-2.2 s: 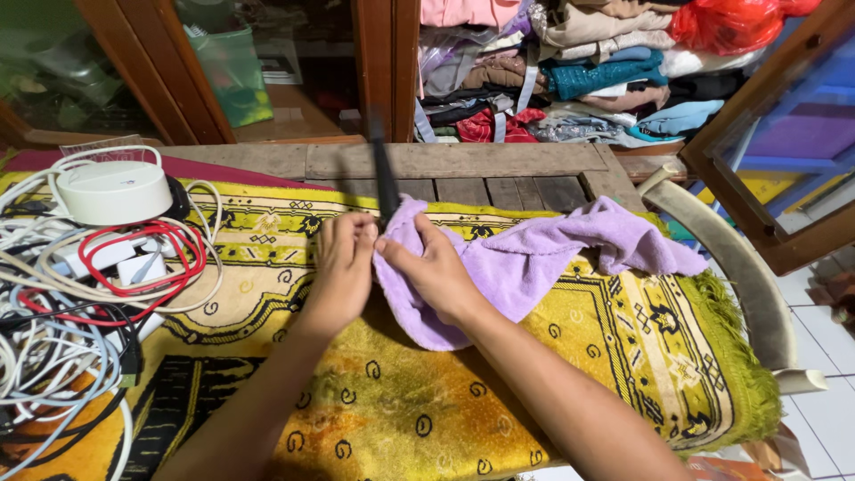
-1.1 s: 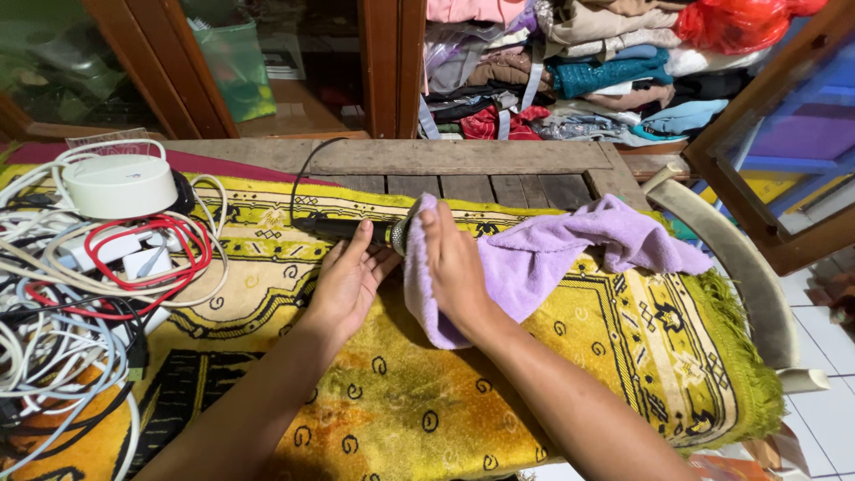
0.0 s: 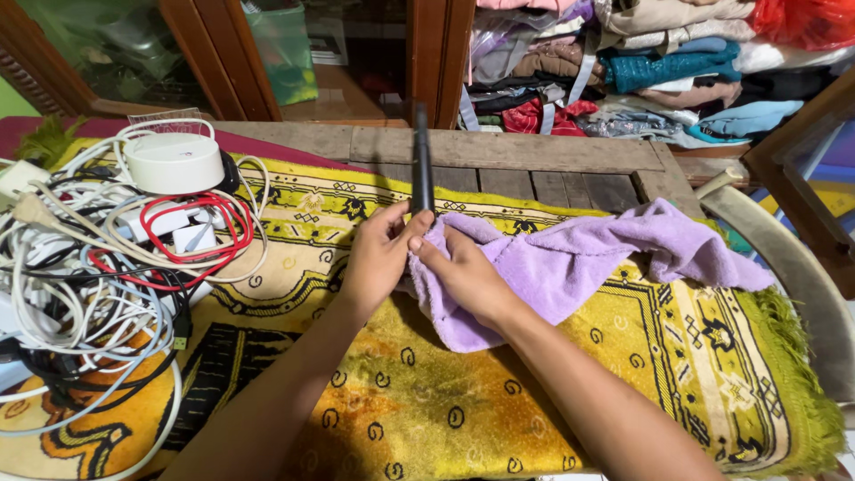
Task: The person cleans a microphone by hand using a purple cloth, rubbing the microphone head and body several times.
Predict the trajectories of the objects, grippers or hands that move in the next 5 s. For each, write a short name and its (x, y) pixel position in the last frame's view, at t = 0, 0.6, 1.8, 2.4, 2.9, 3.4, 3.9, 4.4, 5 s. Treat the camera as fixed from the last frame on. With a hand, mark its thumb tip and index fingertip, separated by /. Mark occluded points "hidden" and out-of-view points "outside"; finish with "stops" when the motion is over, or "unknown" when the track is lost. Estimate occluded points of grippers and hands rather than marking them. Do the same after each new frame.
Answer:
black microphone with silver head: (422, 190) (468, 178) (504, 243) (506, 277) (427, 323) (401, 264) (331, 246) (321, 273) (314, 203)
purple cloth: (550, 267) (568, 262) (589, 247) (594, 247) (591, 242) (575, 250) (564, 261) (570, 261) (579, 255)
thin black microphone cable: hidden hidden (560, 143) (538, 149) (545, 154) (506, 152) (471, 178) (465, 177) (428, 244)
left hand: (428, 216)/(422, 211) (459, 252)/(441, 209) (489, 295)/(481, 254) (483, 287)/(481, 277) (453, 316)/(450, 314) (422, 272)/(410, 263) (438, 262)/(430, 217) (450, 267)/(445, 257) (399, 276)/(395, 271)
right hand: (423, 241)/(424, 242) (468, 205)/(453, 213) (548, 171)/(532, 178) (556, 174)/(541, 184) (561, 171)/(548, 179) (507, 181)/(485, 193) (452, 209)/(437, 225) (465, 204)/(449, 221) (487, 193)/(473, 213)

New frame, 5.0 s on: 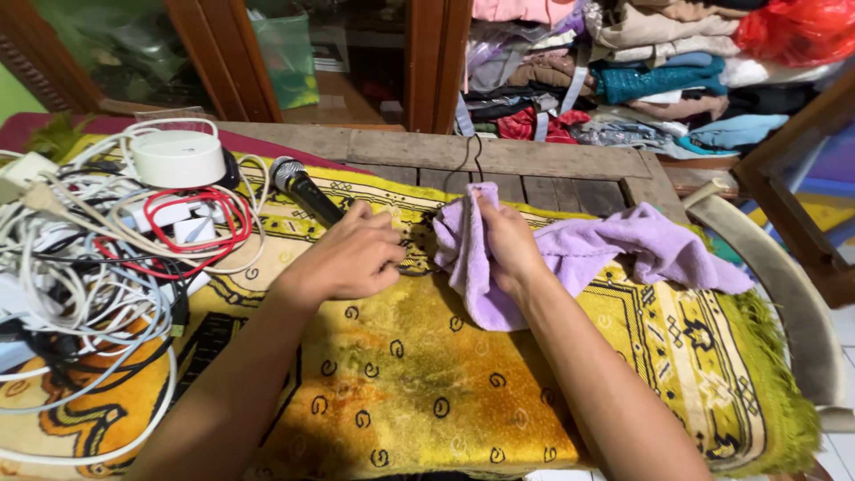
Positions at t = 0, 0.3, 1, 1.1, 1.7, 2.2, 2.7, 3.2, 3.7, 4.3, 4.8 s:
thin black microphone cable: (421, 240) (429, 258) (441, 243) (436, 239) (449, 249) (451, 258) (426, 249) (434, 294) (430, 281) (425, 279) (410, 298)
left hand: (392, 270)/(389, 266) (436, 272)/(431, 267) (431, 257)/(430, 267) (429, 257)/(440, 260) (442, 261)/(435, 268) (435, 272)/(439, 293) (431, 239)/(434, 249) (445, 266)/(443, 285) (433, 247)/(440, 258) (433, 262)/(458, 254) (437, 264)/(430, 281)
right hand: (478, 192)/(465, 211) (452, 206)/(439, 222) (492, 190)/(471, 200) (482, 188)/(468, 204) (489, 184)/(471, 198) (501, 180)/(483, 192) (450, 206)/(441, 218) (439, 215)/(434, 226) (457, 198)/(449, 213) (471, 194)/(458, 203) (475, 195)/(458, 207)

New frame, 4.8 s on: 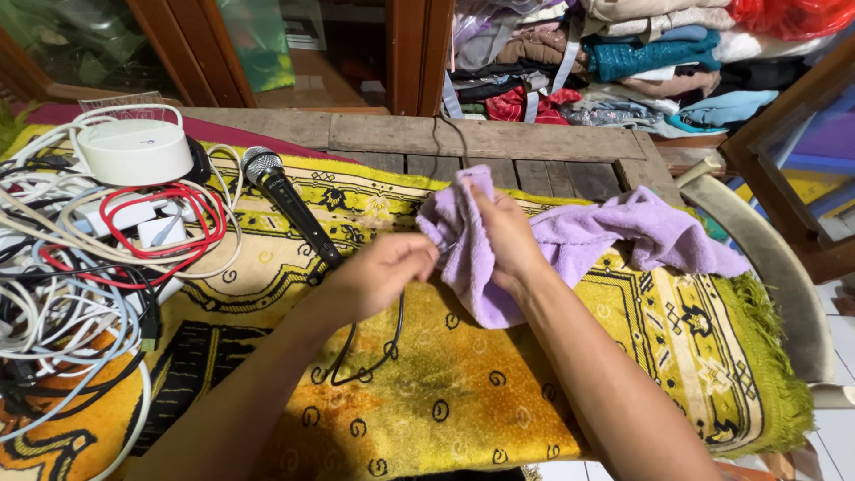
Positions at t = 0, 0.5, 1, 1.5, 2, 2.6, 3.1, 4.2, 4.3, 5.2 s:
thin black microphone cable: (402, 297) (396, 312) (399, 317) (384, 320) (394, 293) (405, 305) (377, 313) (384, 307) (400, 298) (380, 303)
left hand: (429, 260)/(422, 278) (429, 275)/(429, 276) (438, 269)/(433, 281) (428, 288)/(420, 302) (426, 250)/(422, 270) (424, 283)/(422, 300) (425, 252)/(422, 255) (431, 259)/(416, 280) (434, 249)/(421, 269) (421, 257)/(410, 271)
right hand: (469, 184)/(450, 198) (440, 196)/(429, 207) (460, 183)/(444, 196) (464, 181)/(447, 194) (431, 213)/(418, 225) (461, 186)/(448, 198) (433, 207)/(423, 216) (461, 185)/(444, 200) (439, 201)/(426, 211) (439, 194)/(424, 207)

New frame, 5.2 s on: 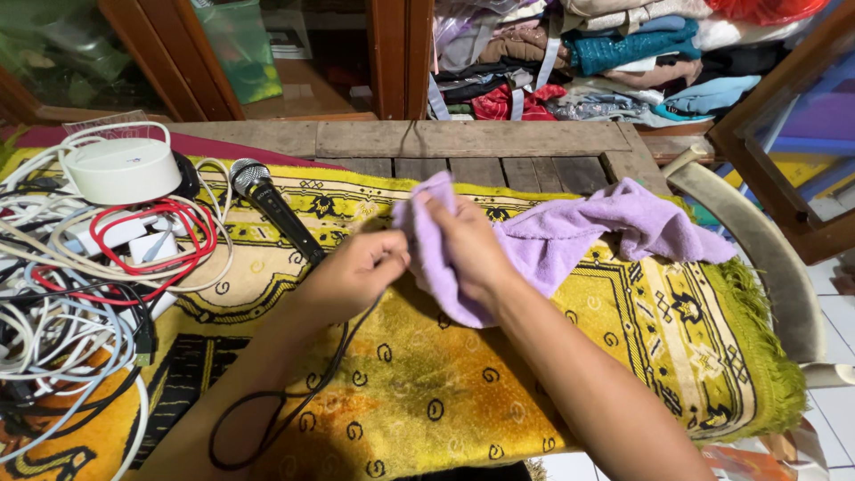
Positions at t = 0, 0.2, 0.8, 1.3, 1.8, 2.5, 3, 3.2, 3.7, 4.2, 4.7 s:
thin black microphone cable: (373, 307) (396, 308) (393, 303) (388, 306) (394, 316) (392, 302) (360, 323) (347, 334) (380, 324) (396, 310) (412, 315)
left hand: (411, 259)/(401, 274) (424, 269)/(403, 287) (414, 250)/(412, 261) (410, 265)/(390, 277) (421, 288)/(398, 297) (410, 239)/(409, 248) (418, 244)/(412, 255) (422, 266)/(414, 275) (422, 288)/(414, 293) (423, 270)/(424, 280) (435, 263)/(431, 255)
right hand: (427, 197)/(413, 210) (448, 185)/(434, 200) (426, 200)/(412, 212) (433, 192)/(418, 205) (460, 178)/(445, 189) (427, 201)/(419, 217) (424, 210)/(414, 221) (451, 186)/(438, 200) (458, 187)/(443, 199) (457, 182)/(445, 199) (442, 190)/(432, 203)

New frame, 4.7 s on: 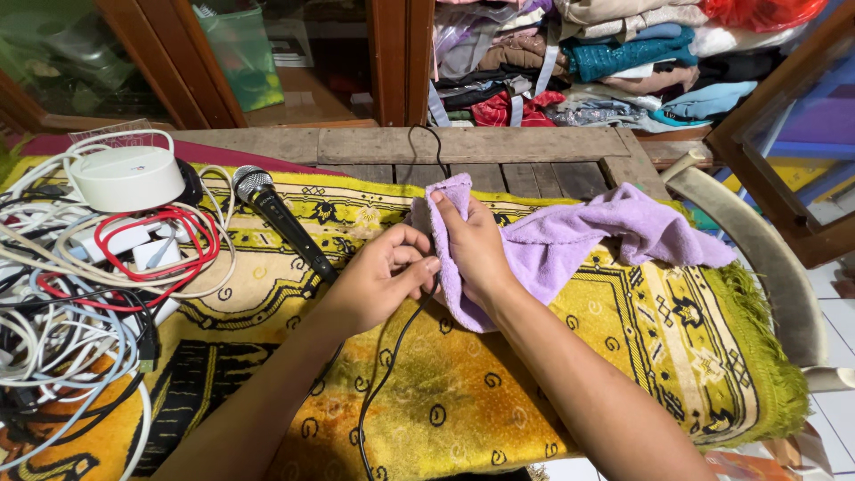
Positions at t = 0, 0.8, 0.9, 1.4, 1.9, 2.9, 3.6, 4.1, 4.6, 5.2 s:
thin black microphone cable: (412, 318) (361, 321) (356, 327) (385, 311) (369, 319) (389, 309) (400, 308) (361, 313) (383, 307) (366, 323)
left hand: (434, 266)/(429, 258) (408, 253)/(405, 254) (411, 262)/(410, 262) (401, 247)/(412, 248) (411, 260)/(419, 261) (412, 277)/(420, 263) (415, 254)/(417, 267) (404, 246)/(405, 254) (407, 253)/(412, 255) (416, 281)/(410, 279)
right hand: (440, 193)/(430, 206) (429, 204)/(421, 220) (431, 200)/(420, 215) (412, 213)/(407, 227) (435, 194)/(421, 208) (437, 199)/(420, 212) (425, 201)/(418, 215) (425, 209)/(415, 221) (414, 215)/(408, 228) (441, 192)/(431, 208)

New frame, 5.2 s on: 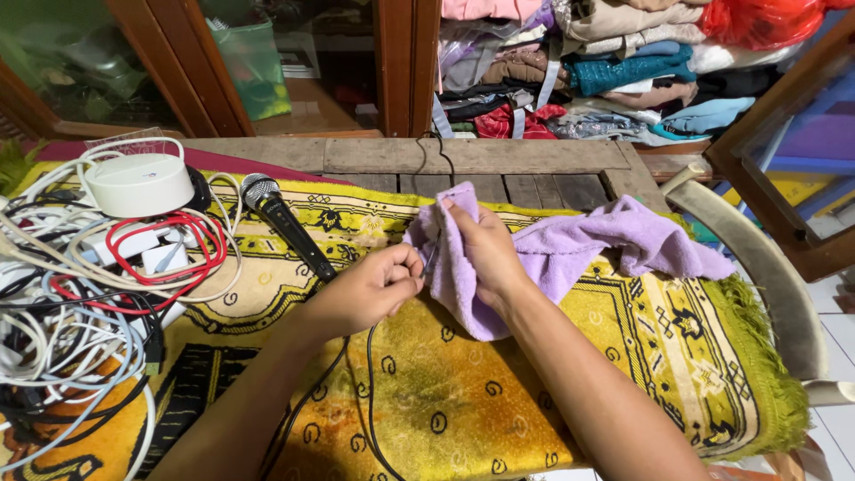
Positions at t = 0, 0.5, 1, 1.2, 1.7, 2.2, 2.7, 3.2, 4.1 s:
thin black microphone cable: (373, 329) (363, 334) (362, 337) (392, 316) (378, 320) (379, 318) (378, 314) (363, 330) (366, 330)
left hand: (422, 288)/(416, 286) (419, 262)/(432, 266) (423, 268)/(421, 286) (416, 266)/(422, 283) (418, 260)/(418, 276) (410, 258)/(418, 267) (418, 261)/(425, 274) (416, 262)/(414, 278) (413, 250)/(407, 266)
right hand: (447, 201)/(437, 217) (426, 218)/(415, 231) (450, 204)/(432, 213) (446, 208)/(432, 222) (436, 213)/(419, 226) (430, 224)/(413, 229) (425, 221)/(415, 233) (455, 197)/(441, 213) (428, 219)/(422, 228)

